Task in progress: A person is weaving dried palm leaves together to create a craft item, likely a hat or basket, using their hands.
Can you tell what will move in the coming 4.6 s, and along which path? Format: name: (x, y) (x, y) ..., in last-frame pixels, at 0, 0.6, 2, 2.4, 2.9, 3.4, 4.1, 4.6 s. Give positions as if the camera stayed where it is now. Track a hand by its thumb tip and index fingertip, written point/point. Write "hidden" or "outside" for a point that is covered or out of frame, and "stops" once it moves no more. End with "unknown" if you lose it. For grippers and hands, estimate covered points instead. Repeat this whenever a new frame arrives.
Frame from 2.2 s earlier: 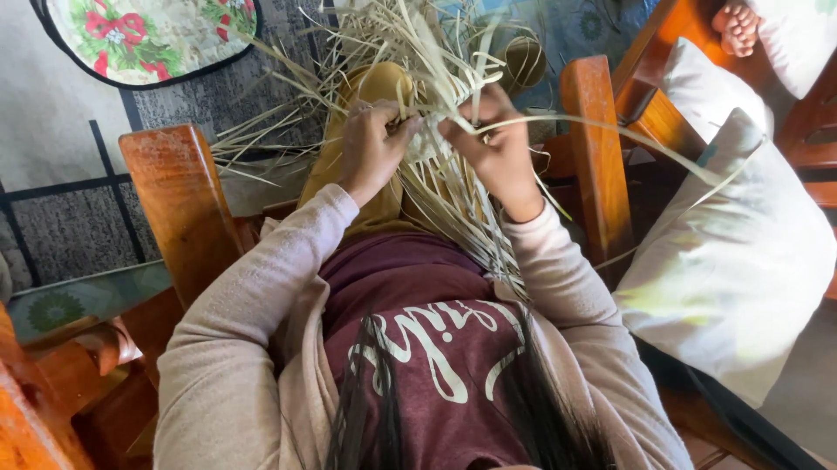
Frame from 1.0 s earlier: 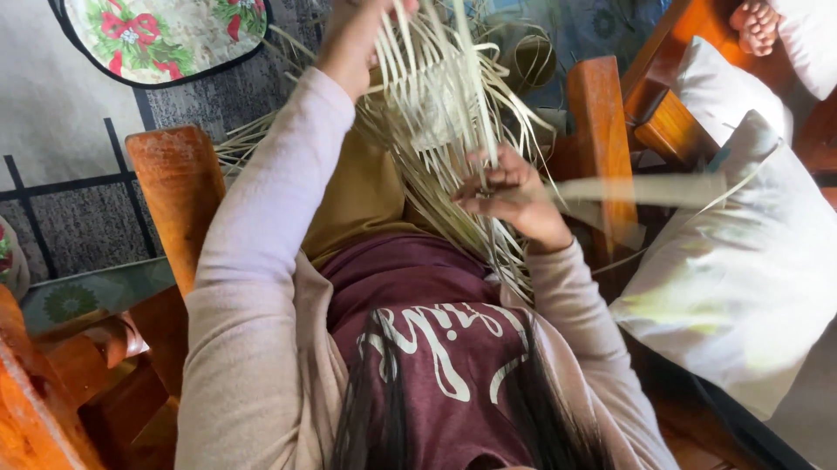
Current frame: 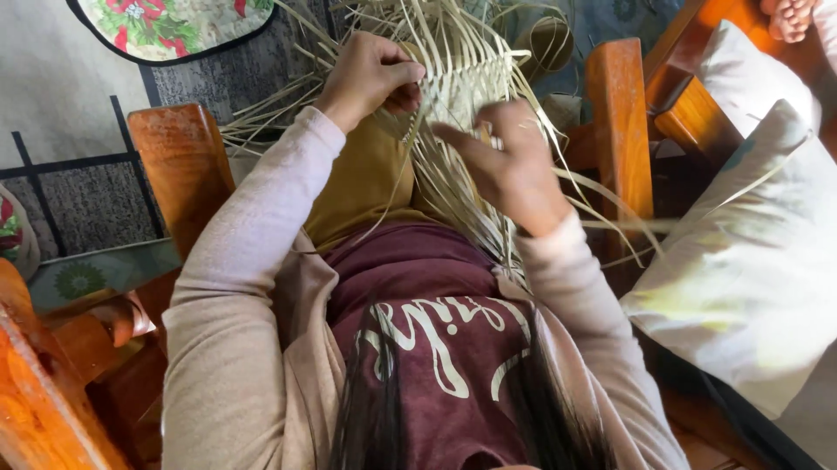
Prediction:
single dried palm strip: (588, 223) (479, 187) (506, 207) (505, 206) (505, 210) (504, 210) (501, 210) (493, 212)
left hand: (430, 69)/(424, 91) (422, 56)/(413, 74) (404, 138)/(411, 144) (401, 128)/(410, 143) (394, 122)/(402, 139) (404, 120)/(391, 122) (408, 109)/(389, 103) (410, 106)/(393, 98)
right hand: (445, 144)/(441, 118) (462, 184)/(460, 171) (473, 173)/(474, 174) (472, 173)/(471, 172) (473, 173)/(471, 171) (472, 175)/(472, 176) (471, 176)/(470, 179) (473, 184)/(473, 176)

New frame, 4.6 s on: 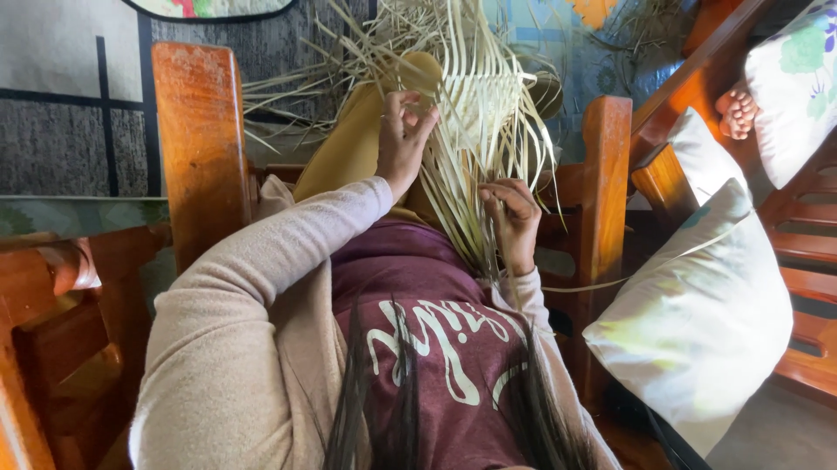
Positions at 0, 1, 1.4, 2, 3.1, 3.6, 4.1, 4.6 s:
woven palm leaf piece: (479, 104) (512, 110) (528, 113) (508, 113) (511, 135) (524, 139) (521, 154) (513, 163)
left hand: (436, 110)/(421, 100) (462, 91)/(451, 105) (481, 109)/(474, 112) (466, 113)/(460, 114) (469, 145)/(457, 145) (472, 157)/(453, 148) (468, 144)/(457, 138) (479, 138)/(478, 149)
right hand: (480, 195)/(482, 187) (519, 238)/(511, 274) (765, 195)/(732, 126) (525, 127)/(535, 135) (480, 167)/(473, 158) (506, 174)/(497, 165) (514, 209)/(507, 203) (491, 223)/(487, 218)

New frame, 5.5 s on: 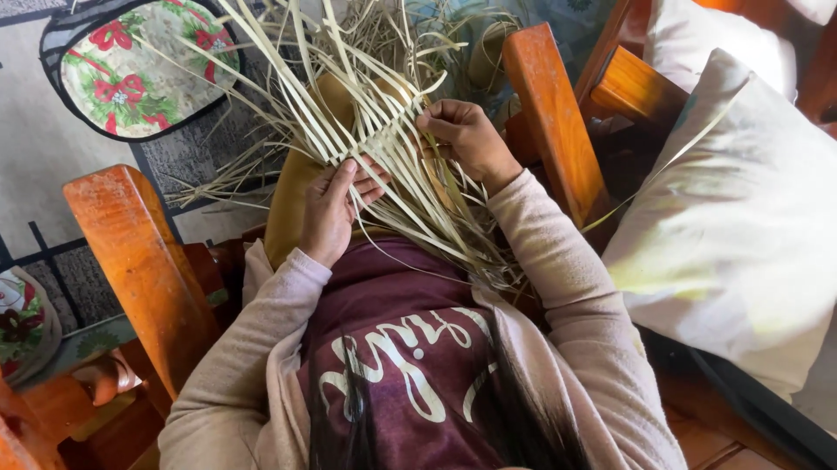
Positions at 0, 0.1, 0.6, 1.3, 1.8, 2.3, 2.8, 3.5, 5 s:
woven palm leaf piece: (390, 141) (390, 142) (393, 147) (381, 150) stops
left hand: (350, 162)/(366, 158) (350, 163)/(366, 160) (352, 168)/(368, 165) (352, 172)/(369, 168) (351, 175)/(367, 172) (338, 169)/(371, 168) (355, 178)/(353, 199) (373, 169)/(379, 174) (369, 164)/(378, 167)
right hand: (416, 120)/(417, 123) (419, 124)/(421, 126) (425, 127)/(425, 132) (413, 138)/(419, 122) (392, 157)/(394, 144) (394, 162)/(402, 145) stops

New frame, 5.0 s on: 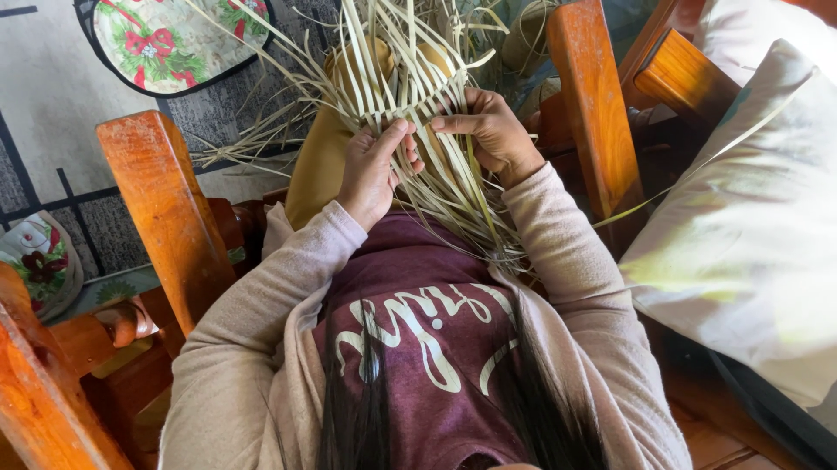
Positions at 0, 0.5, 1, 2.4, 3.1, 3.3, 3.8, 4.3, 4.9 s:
left hand: (405, 125)/(413, 128) (379, 124)/(403, 123) (414, 136)/(405, 135) (415, 138)/(413, 134) (393, 133)/(414, 127) (392, 131)/(413, 127) (411, 131)/(412, 134) (428, 134)/(427, 137) (423, 141)/(420, 142)
right hand: (433, 126)/(438, 109) (433, 127)/(439, 106) (434, 128)/(440, 111) (434, 131)/(436, 108) (435, 129)/(441, 110) (434, 129)/(435, 104) (435, 130)/(439, 110) (440, 127)/(443, 111) (464, 95)/(464, 91)

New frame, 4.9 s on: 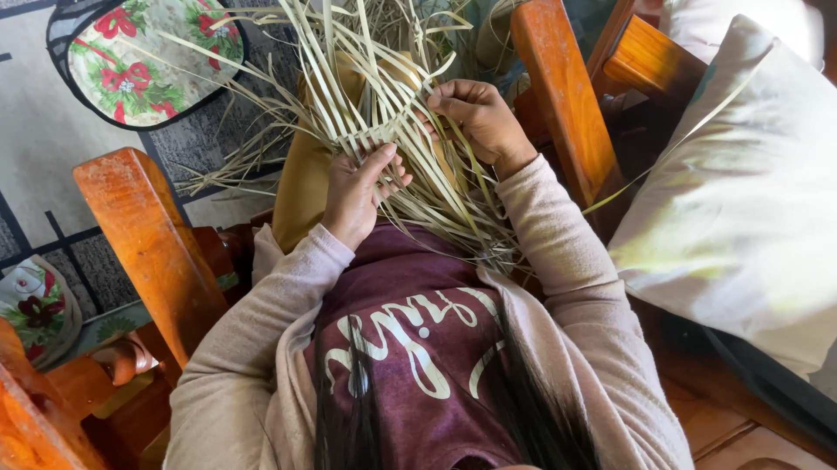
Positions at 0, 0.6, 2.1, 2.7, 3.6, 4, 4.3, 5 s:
woven palm leaf piece: (388, 131) (389, 132) (391, 133) (396, 114) (416, 114) (399, 119) (397, 127) (383, 130)
left hand: (395, 152)/(392, 154) (392, 152)/(390, 150) (397, 147)/(396, 149) (396, 141)/(386, 144) (394, 117)/(397, 103) (386, 104)/(383, 110) (397, 121)/(388, 126) (375, 131)/(359, 99)
right hand: (432, 103)/(431, 98) (428, 103)/(435, 105) (407, 136)/(415, 135) (413, 109)/(414, 112) (434, 107)/(452, 82) (391, 119)/(398, 108) (386, 109)/(390, 102) (391, 120)/(400, 123)

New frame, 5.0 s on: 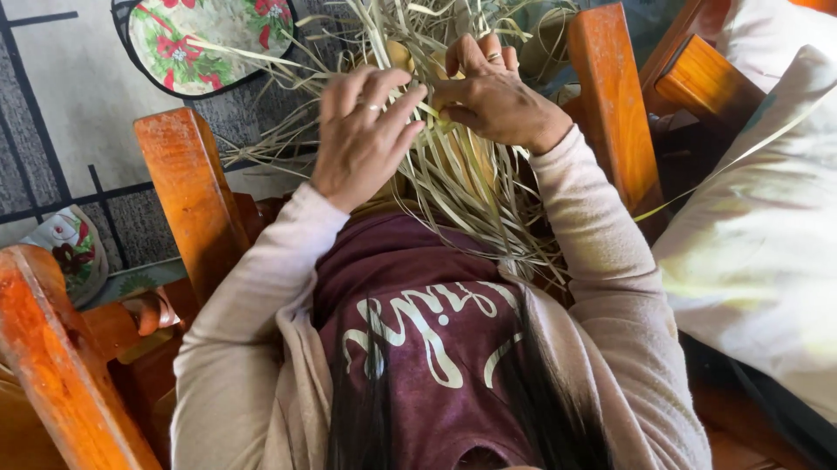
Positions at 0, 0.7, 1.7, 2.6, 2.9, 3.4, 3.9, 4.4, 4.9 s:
woven palm leaf piece: (432, 120) (450, 116) (428, 129) (418, 131) (422, 130) (413, 135) (418, 135) (417, 140) (408, 128)
left hand: (424, 120)/(414, 87) (432, 118)/(429, 116) (394, 127)/(374, 115) (396, 121)/(385, 127) (396, 125)/(386, 131) (389, 123)/(386, 124) (389, 121)/(388, 126) (394, 135)/(392, 142) (385, 115)/(383, 120)
right hand: (440, 111)/(448, 116) (455, 132)/(462, 111) (445, 121)/(450, 111) (437, 129)/(454, 125) (435, 107)/(467, 114) (433, 130)/(456, 132) (436, 115)/(472, 124) (436, 123)/(481, 123) (423, 86)/(412, 94)

